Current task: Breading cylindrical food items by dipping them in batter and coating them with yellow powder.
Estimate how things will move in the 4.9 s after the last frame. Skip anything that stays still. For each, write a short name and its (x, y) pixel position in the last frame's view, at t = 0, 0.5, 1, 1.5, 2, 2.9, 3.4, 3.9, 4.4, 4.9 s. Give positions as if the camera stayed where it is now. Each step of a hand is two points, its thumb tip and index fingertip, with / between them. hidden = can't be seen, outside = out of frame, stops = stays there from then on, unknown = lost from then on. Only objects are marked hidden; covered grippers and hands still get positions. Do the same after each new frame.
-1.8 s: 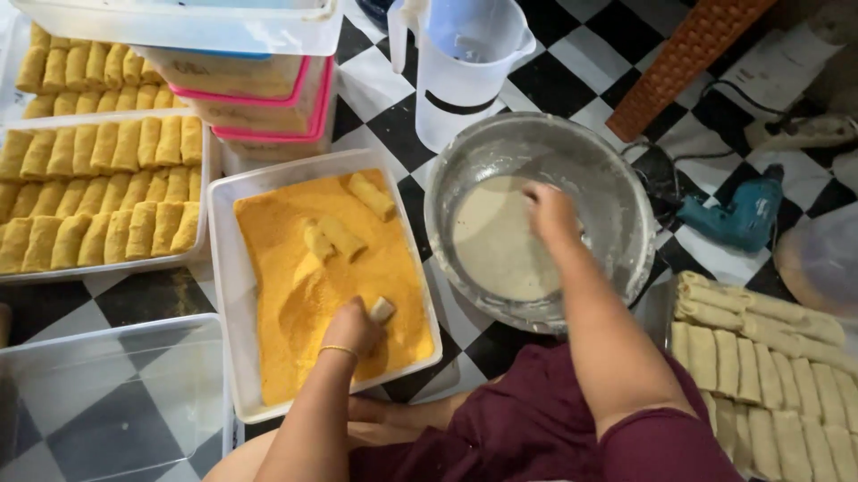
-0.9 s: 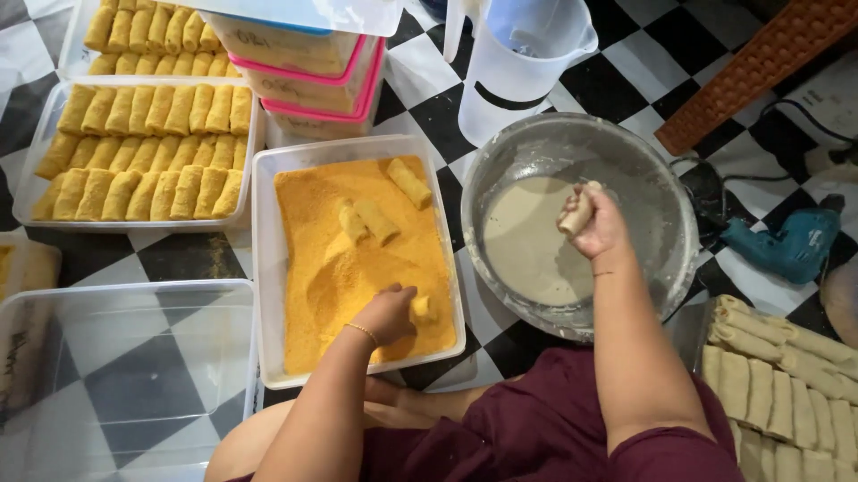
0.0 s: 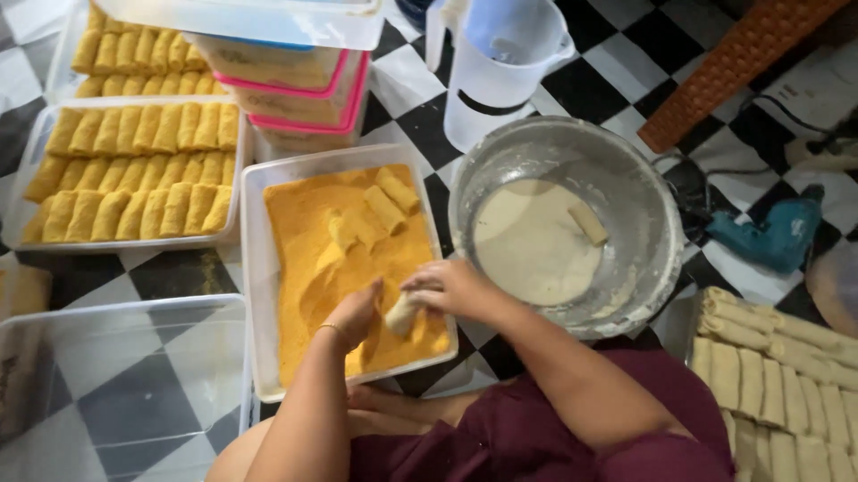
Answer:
cylindrical pastry roll: (402, 312) (395, 311) (401, 301) (407, 300) (358, 228) stops
cylindrical pastry roll: (587, 224) (586, 224) (583, 207) (584, 208) (566, 192) (369, 298) (380, 311) (407, 308) (334, 268) (294, 241)
left hand: (380, 281)/(381, 301) (386, 274)/(374, 284) (398, 313)/(379, 294) (403, 317)/(394, 292) (383, 307)/(354, 294) (368, 286)/(347, 293) (346, 292)/(345, 300) (400, 336)/(397, 301) (354, 274)/(347, 282) (276, 281)/(273, 270)
right hand: (411, 301)/(404, 288) (591, 219)/(597, 212) (585, 214)/(594, 206) (604, 177)/(586, 187) (546, 195)/(560, 171) (711, 279)/(706, 268) (692, 333)/(701, 292) (703, 336)/(711, 306) (722, 305)/(728, 304) (791, 315)/(793, 300)

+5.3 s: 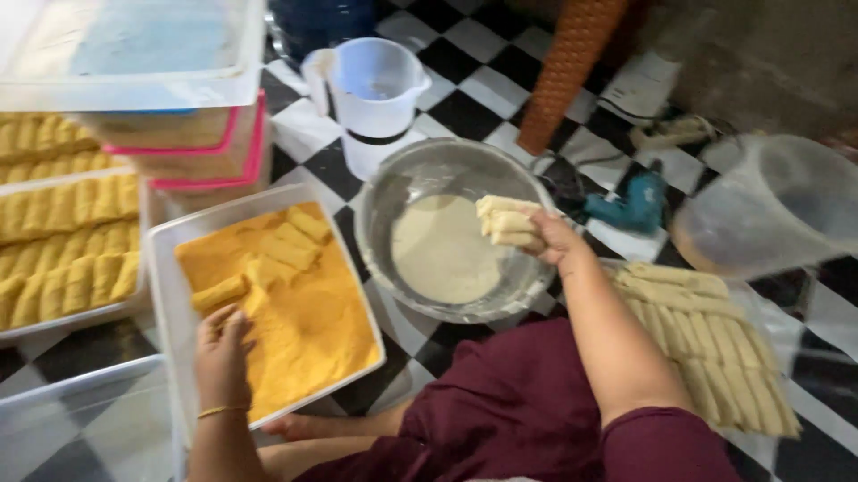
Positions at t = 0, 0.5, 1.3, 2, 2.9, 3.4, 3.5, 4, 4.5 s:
cylindrical pastry roll: (507, 206) (459, 236) (453, 215) (458, 216) (299, 317) (324, 324) (324, 324) (323, 326) (273, 287)
cylindrical pastry roll: (516, 240) (460, 255) (462, 285) stops
left hand: (237, 319)/(234, 309) (279, 301)/(275, 294) (290, 303)/(283, 300) (331, 337)/(315, 315) (321, 331)/(294, 324) (287, 299)/(291, 309) (306, 300)/(300, 310) (329, 337)/(320, 338) (296, 302)/(279, 303)
right hand: (527, 213)/(512, 209) (470, 246)/(476, 231) (457, 221)/(455, 209) (448, 216)/(447, 215) (469, 229)/(463, 221) (460, 255)/(459, 247) (458, 257)/(457, 246) (450, 231)/(454, 221) (454, 211)/(445, 225)

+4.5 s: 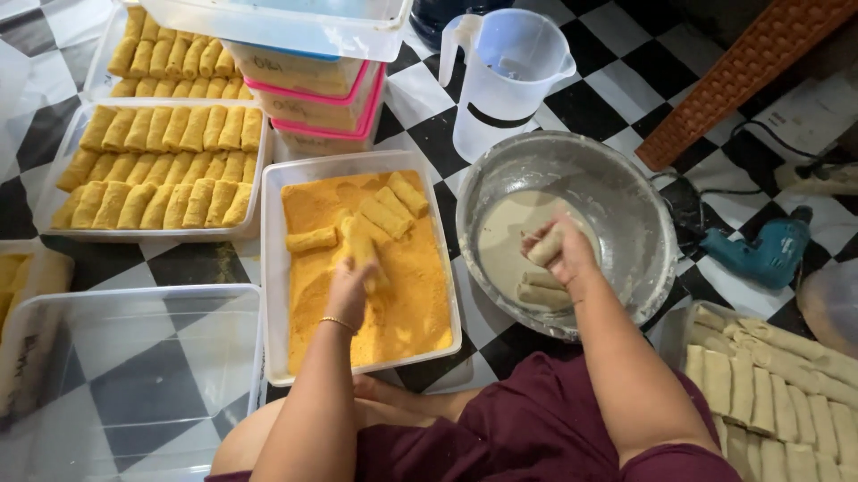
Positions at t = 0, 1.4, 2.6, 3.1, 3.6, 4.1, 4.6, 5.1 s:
cylindrical pastry roll: (359, 248) (318, 271) stops
cylindrical pastry roll: (547, 246) (331, 253) stops
cylindrical pastry roll: hidden (536, 241) (458, 271) (415, 286) (408, 289) (413, 289) (331, 243) (344, 240)
cylindrical pastry roll: (544, 280) (544, 280) (544, 280) (544, 280) (547, 266) (560, 237) (559, 222) (424, 277)
left hand: (378, 268)/(360, 264) (396, 270)/(383, 273) (402, 300)/(366, 300) (416, 304)/(398, 278) (393, 263)/(385, 268) (413, 308)/(408, 288) (369, 277)/(344, 284) (414, 263)/(400, 289)
right hand: (559, 214)/(544, 226) (543, 228)/(541, 226) (463, 284)/(452, 258) (551, 234)/(548, 227) (547, 270)/(552, 266) (559, 238)/(564, 229) (545, 228)/(554, 211) (493, 244)/(471, 234)

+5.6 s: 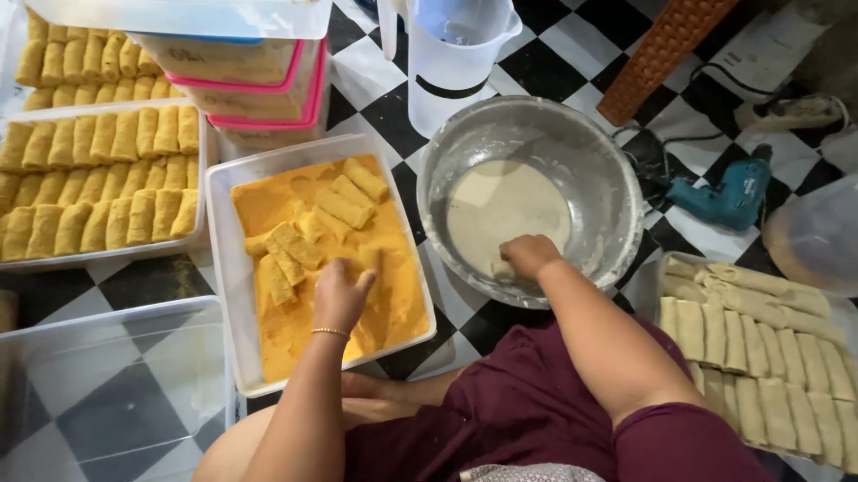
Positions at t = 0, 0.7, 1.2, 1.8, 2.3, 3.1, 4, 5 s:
cylindrical pastry roll: (369, 265) (375, 281) (267, 211) stops
cylindrical pastry roll: (505, 268) (503, 219) (517, 215) (526, 207) (537, 193) (538, 206) (550, 197) (530, 197)
left hand: (373, 274)/(344, 267) (385, 294)/(366, 282) (326, 248)/(300, 243) (338, 252)/(321, 244) (342, 256)/(328, 251) (362, 283)/(352, 278) (357, 296)/(327, 295) (360, 295)/(328, 292)
right hand: (512, 262)/(509, 260) (512, 211)/(500, 205) (510, 218)/(523, 209) (516, 196)/(518, 196) (532, 176)/(525, 190) (563, 179)/(541, 184) (554, 166)/(539, 178) (522, 186)/(519, 176)

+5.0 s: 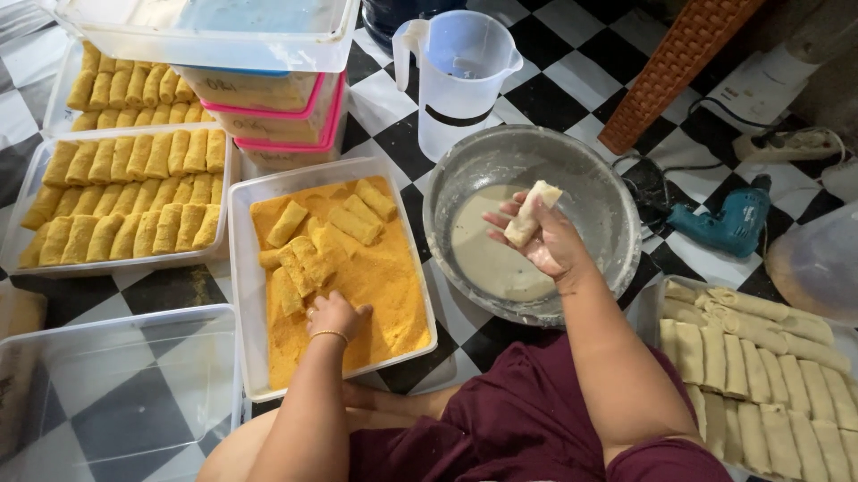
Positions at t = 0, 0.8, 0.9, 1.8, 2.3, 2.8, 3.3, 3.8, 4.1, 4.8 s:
cylindrical pastry roll: (531, 214) (388, 292) (389, 294) (378, 295) (371, 299) (368, 297) (384, 299) (367, 300) (351, 291) hidden
left hand: (367, 305)/(336, 302) (374, 280)/(369, 296) (395, 295)/(375, 293) (385, 311)/(361, 300) (353, 294)/(341, 303) (375, 324)/(374, 319) (411, 314)/(412, 309) (370, 304)/(354, 314) (363, 302)/(338, 294) (317, 314)/(298, 311)
right hand: (523, 203)/(520, 194) (423, 238)/(412, 235) (461, 229)/(449, 225) (521, 253)/(518, 246) (518, 258)/(517, 251) (522, 260)/(519, 251) (525, 259)/(521, 250) (523, 260)/(518, 249) (523, 264)/(518, 253) (557, 237)/(557, 229)

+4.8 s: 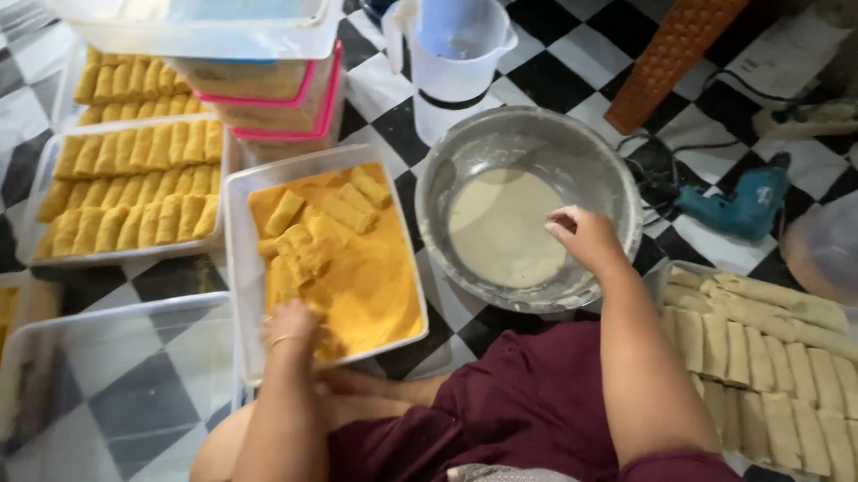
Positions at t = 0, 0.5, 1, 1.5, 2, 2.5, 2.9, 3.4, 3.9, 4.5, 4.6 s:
translucent plastic measuring jug: (456, 67) (456, 67) (456, 54) (471, 84) (476, 81) (480, 77) (480, 77) (453, 66) (449, 58) stops
left hand: (316, 313)/(299, 310) (391, 96)/(377, 111) (429, 80)/(409, 38) (433, 127)/(447, 62) (441, 140)/(459, 78) (444, 144)/(470, 83) (443, 145)/(469, 86) (418, 93)/(392, 51) (421, 56)/(394, 39) (302, 271)/(298, 258) (290, 266)/(282, 256)
right hand: (550, 231)/(551, 222) (539, 218)/(536, 213) (531, 213)/(531, 209) (529, 220)/(529, 216) (530, 219)/(530, 214) (530, 218)/(529, 214) (529, 217)/(530, 213) (524, 252)/(549, 231) (484, 229)/(490, 214) (538, 304)/(533, 289) (541, 281)/(554, 246)

